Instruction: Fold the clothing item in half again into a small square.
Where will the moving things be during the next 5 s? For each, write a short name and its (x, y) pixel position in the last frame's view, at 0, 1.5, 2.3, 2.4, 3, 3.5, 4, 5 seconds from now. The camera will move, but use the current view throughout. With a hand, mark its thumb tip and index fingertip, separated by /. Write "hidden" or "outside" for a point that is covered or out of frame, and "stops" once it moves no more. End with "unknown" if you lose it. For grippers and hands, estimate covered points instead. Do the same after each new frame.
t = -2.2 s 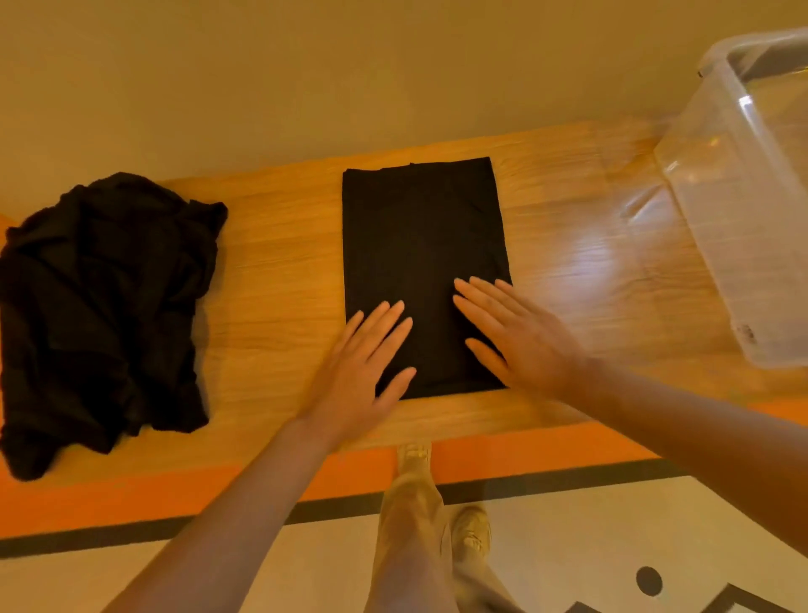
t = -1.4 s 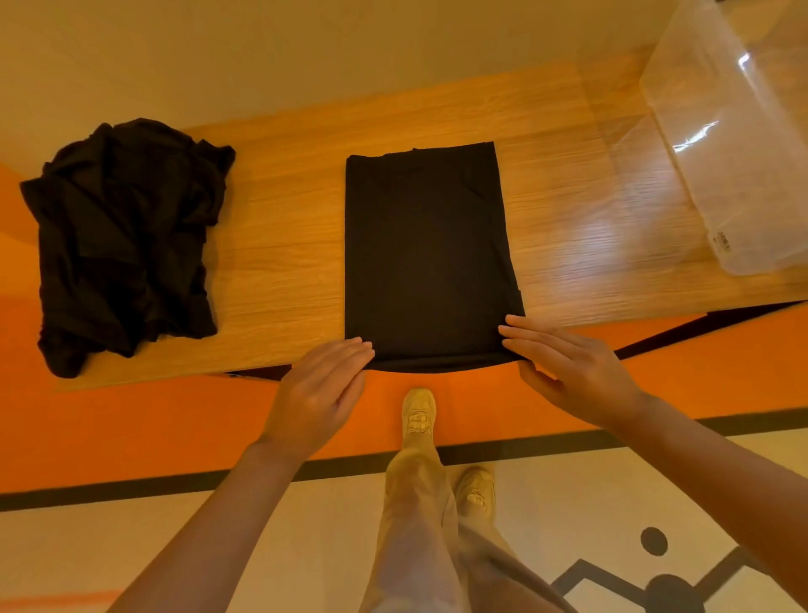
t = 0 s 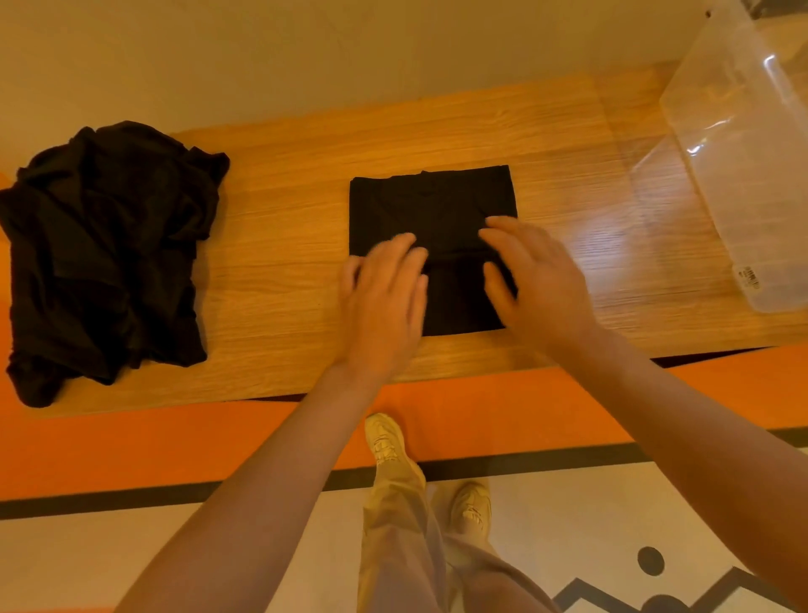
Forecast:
black garment: (439, 246) (459, 268) (449, 272) (447, 284) (443, 293) (446, 294) (454, 292) (674, 278)
left hand: (419, 274)/(418, 248) (360, 181)/(360, 181) (352, 204)/(352, 195) (347, 231)/(347, 222) (358, 332)/(360, 327) (427, 279)/(414, 234) (436, 278)/(437, 241) (636, 256)/(674, 227)
right hand: (487, 261)/(486, 227) (499, 171)/(495, 158) (505, 195)/(502, 182) (510, 222)/(504, 209) (526, 315)/(516, 302) (456, 280)/(464, 233) (462, 301)/(461, 259) (676, 316)/(697, 287)

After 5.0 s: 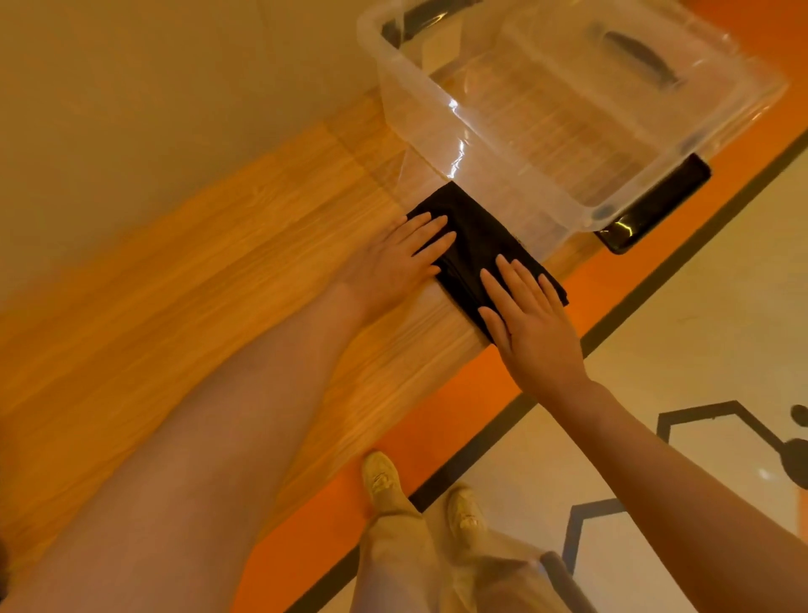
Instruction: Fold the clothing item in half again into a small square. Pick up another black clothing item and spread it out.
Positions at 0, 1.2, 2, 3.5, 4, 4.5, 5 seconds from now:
black garment: (482, 253) (464, 239) (464, 239) hidden hidden hidden hidden
left hand: (435, 266)/(449, 227) (340, 364)/(328, 323) outside outside outside outside outside
right hand: (485, 305)/(489, 269) (438, 345)/(425, 316) (65, 606)/(76, 552) outside outside outside outside

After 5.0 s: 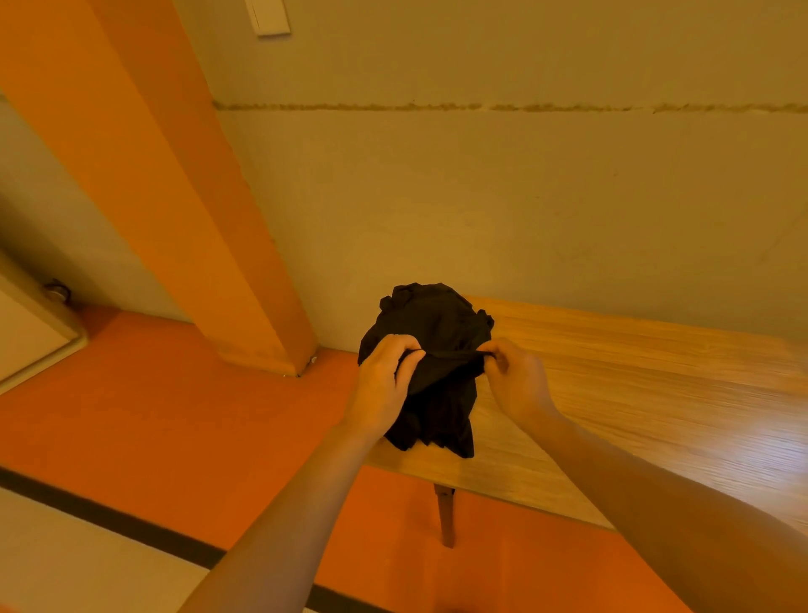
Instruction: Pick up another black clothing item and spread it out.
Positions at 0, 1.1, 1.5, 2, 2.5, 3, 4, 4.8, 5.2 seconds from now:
black sleeveless top: (432, 354) (422, 343) (423, 351) (422, 352) (417, 382) (426, 378) (427, 362) (545, 254) (654, 252)
left hand: (419, 351)/(422, 351) (357, 315)/(358, 298) (296, 389)/(299, 383) (371, 337)/(378, 321) (411, 334)/(410, 316) (413, 341)/(423, 335) (419, 310)/(415, 311) (589, 101)/(584, 103) (635, 23)/(634, 32)
right hand: (489, 355)/(476, 349) (511, 305)/(501, 301) (539, 268)/(530, 262) (478, 308)/(470, 288) (416, 365)/(412, 353) (434, 353)/(427, 344) (451, 322)/(445, 311) (636, 109)/(620, 120) outside

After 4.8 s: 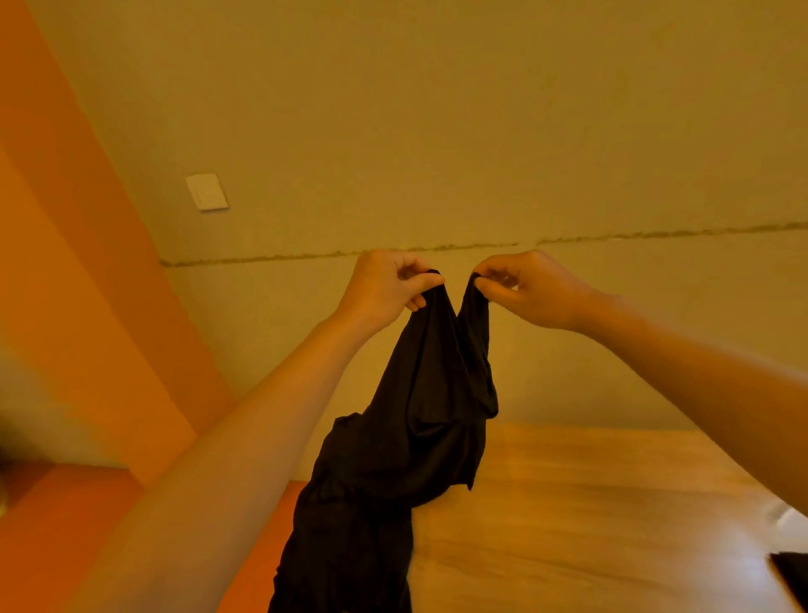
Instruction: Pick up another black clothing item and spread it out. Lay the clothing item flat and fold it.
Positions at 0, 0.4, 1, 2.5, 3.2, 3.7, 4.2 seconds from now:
black sleeveless top: (432, 404) (534, 386) (596, 294) (608, 488) (603, 579) (601, 573) (598, 571)
left hand: (439, 279)/(436, 279) (471, 213)/(473, 218) (452, 184)/(450, 190) (453, 493)/(464, 489) outside outside (585, 569)/(554, 520)
right hand: (477, 281)/(468, 289) (631, 207)/(619, 212) (780, 160)/(764, 181) outside outside outside (694, 595)/(687, 545)

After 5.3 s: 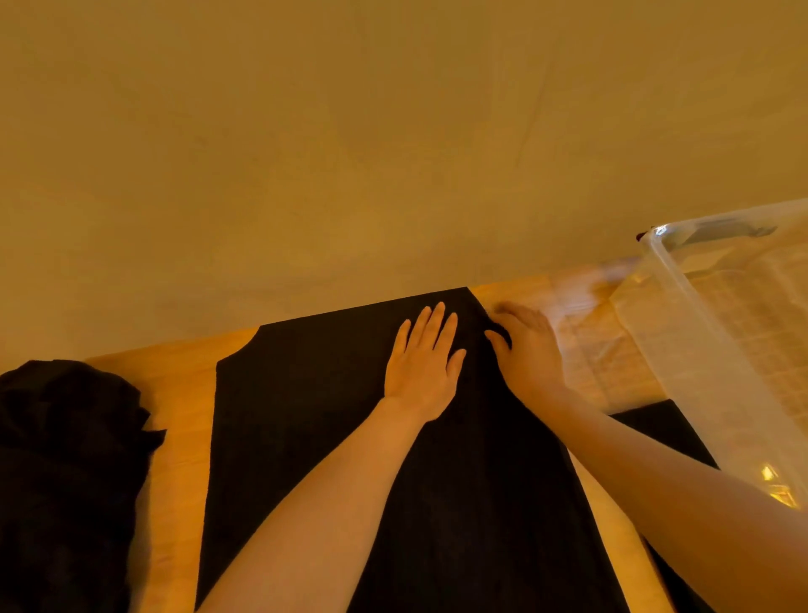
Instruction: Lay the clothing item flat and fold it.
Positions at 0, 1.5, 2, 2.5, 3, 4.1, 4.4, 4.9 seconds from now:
black sleeveless top: (410, 487) (426, 476) (412, 486) (412, 486) (412, 486) (419, 511) (423, 524) (417, 535)
left hand: (460, 347)/(449, 309) (396, 369)/(373, 327) (372, 441)/(354, 392) (327, 480)/(309, 429) outside outside outside outside
right hand: (491, 330)/(494, 313) (472, 348)/(467, 308) (473, 428)/(465, 381) (476, 456)/(472, 406) outside/(521, 557) outside outside outside

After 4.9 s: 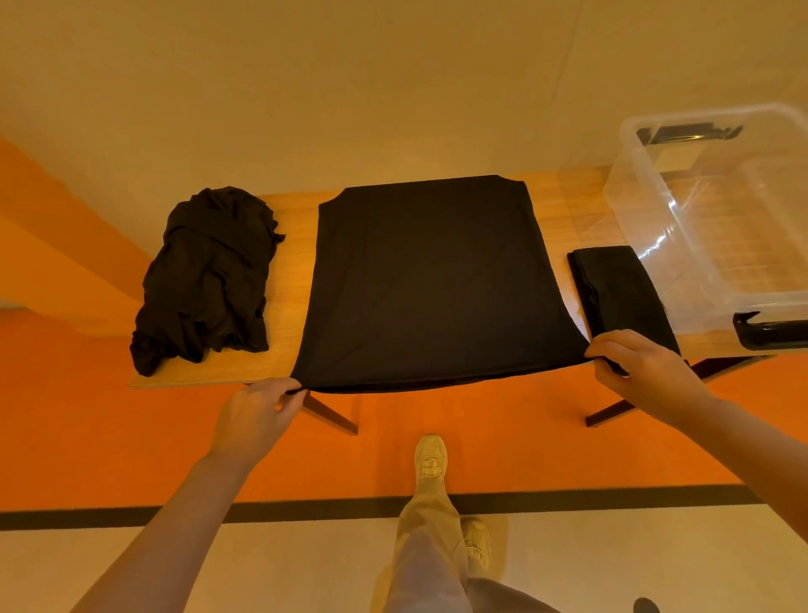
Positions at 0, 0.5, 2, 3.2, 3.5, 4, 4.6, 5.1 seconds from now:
black sleeveless top: (432, 284) (432, 306) (428, 258) (425, 275) (428, 300) (434, 306) stops
left hand: (300, 404)/(301, 387) (285, 440)/(292, 424) (322, 178)/(324, 179) (357, 281)/(341, 259) (359, 326)/(339, 300) (374, 293)/(356, 266) (387, 233)/(374, 211) (381, 214)/(369, 198)
right hand: (600, 374)/(589, 357) (606, 412)/(588, 396) (523, 164)/(522, 165) (503, 267)/(504, 246) (514, 308)/(514, 281) (510, 282)/(517, 257) (457, 212)/(462, 198) (478, 198)/(486, 182)

